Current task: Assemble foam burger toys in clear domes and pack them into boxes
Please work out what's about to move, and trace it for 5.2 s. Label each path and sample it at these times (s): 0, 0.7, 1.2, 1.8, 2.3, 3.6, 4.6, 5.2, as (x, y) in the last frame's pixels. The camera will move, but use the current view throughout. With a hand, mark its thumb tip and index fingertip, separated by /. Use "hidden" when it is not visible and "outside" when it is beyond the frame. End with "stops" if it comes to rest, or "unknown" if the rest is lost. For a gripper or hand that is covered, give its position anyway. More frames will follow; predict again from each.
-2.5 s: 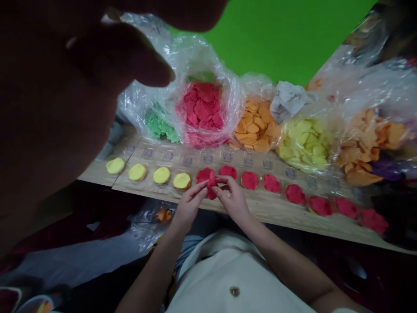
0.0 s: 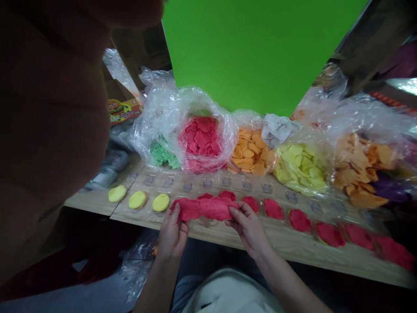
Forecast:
red foam tomato slice: (218, 209) (221, 232) (223, 230) (228, 225) (216, 212) (177, 209) stops
red foam tomato slice: (187, 209) (202, 214) (196, 211) (182, 209) (197, 244) hidden hidden (158, 208)
left hand: (181, 205)/(179, 202) (199, 207)/(196, 201) (190, 204)/(186, 199) (175, 201)/(173, 195) (210, 214)/(211, 218) (160, 227)/(161, 215) (166, 230)/(168, 211) (141, 214)/(139, 206)
right hand: (233, 209)/(232, 206) (212, 220)/(216, 223) (218, 219)/(217, 219) (222, 214)/(219, 216) (227, 215)/(225, 202) (183, 206)/(182, 199) (197, 216)/(187, 205) (159, 204)/(159, 203)

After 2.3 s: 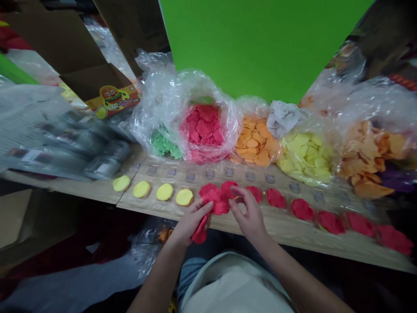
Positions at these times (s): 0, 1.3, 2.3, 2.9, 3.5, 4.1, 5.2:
red foam tomato slice: (218, 202) (180, 199) (179, 201) (179, 201) (179, 201) (179, 201) (170, 205)
red foam tomato slice: (200, 231) hidden hidden (160, 198) (151, 190) (160, 194) (162, 194)
left hand: (213, 204)/(214, 207) (163, 216)/(164, 205) (170, 218)/(171, 200) (145, 204)/(143, 196) (138, 211)/(139, 203) (161, 210)/(155, 192) (137, 215)/(162, 202)
right hand: (230, 205)/(228, 192) (185, 196)/(184, 189) (199, 206)/(190, 195) (162, 195)/(162, 193) (155, 194)/(155, 194) (177, 196)/(167, 187) (174, 194)/(177, 195)

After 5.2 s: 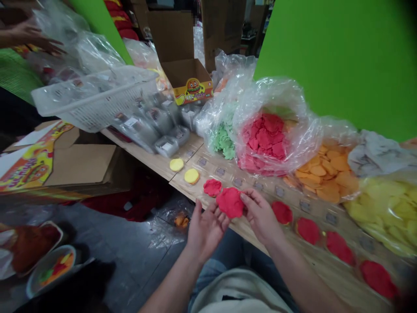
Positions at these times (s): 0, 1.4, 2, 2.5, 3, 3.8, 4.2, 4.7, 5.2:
red foam tomato slice: hidden hidden hidden hidden hidden (223, 159) (234, 194) (230, 200) (232, 199)
left hand: (203, 200)/(222, 197) (224, 159)/(225, 145) (240, 89)/(235, 90) (265, 144)/(268, 143) (260, 173)/(257, 171) (226, 157)/(226, 156) (207, 210)/(212, 200) (219, 220)/(226, 208) (230, 221)/(236, 202)
right hand: (242, 195)/(240, 196) (278, 132)/(274, 130) (269, 124)/(264, 122) (271, 155)/(276, 138) (273, 170)/(270, 166) (256, 160)/(246, 171) (232, 194)/(233, 196) (244, 199)/(238, 190) (253, 197)/(247, 184)

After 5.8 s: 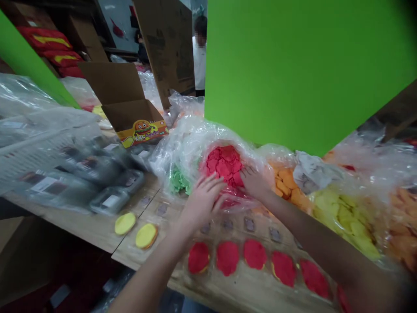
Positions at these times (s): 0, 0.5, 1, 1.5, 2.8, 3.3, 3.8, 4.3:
red foam tomato slice: hidden hidden hidden (234, 179) (191, 247) (190, 231) (147, 247) (145, 238)
red foam tomato slice: hidden hidden hidden hidden (183, 255) (133, 289) (116, 275) (124, 270)
left hand: (221, 202)/(223, 192) (215, 194)/(214, 192) (223, 186)/(221, 184) (226, 180)/(232, 184) (181, 256)/(185, 250) (130, 270)/(150, 258) (129, 262)/(137, 252) (127, 272)/(136, 242)
right hand: (239, 187)/(240, 172) (239, 185)/(239, 170) (242, 179)/(241, 176) (243, 173)/(235, 174) (192, 265)/(188, 239) (197, 236)/(191, 229) (146, 244)/(148, 242) (155, 229)/(148, 224)

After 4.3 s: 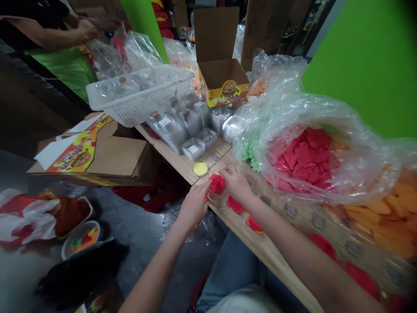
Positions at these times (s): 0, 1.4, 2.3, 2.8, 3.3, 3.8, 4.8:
red foam tomato slice: (207, 197) (198, 168) (203, 168) stops
left hand: (206, 199)/(214, 182) (196, 171)/(194, 167) (206, 180)/(201, 161) (206, 181)/(205, 166) (201, 178)/(205, 168) (221, 181)/(221, 171) (397, 269)/(396, 256)
right hand: (225, 180)/(219, 174) (203, 168)/(204, 170) (217, 170)/(212, 164) (216, 172)/(210, 165) (220, 177)/(213, 170) (342, 264)/(326, 245) outside

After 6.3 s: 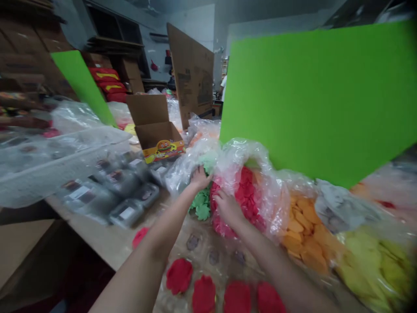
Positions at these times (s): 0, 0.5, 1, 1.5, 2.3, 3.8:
bunch of green foam lettuce: hidden (205, 163) (188, 187) (188, 177) outside outside
left hand: (210, 176)/(201, 166) (207, 175)/(209, 169) (189, 183)/(187, 185) (192, 180)/(188, 174) outside outside
right hand: (220, 204)/(213, 202) (233, 241)/(225, 240) (235, 257)/(221, 252) (211, 239)/(206, 230) outside unknown

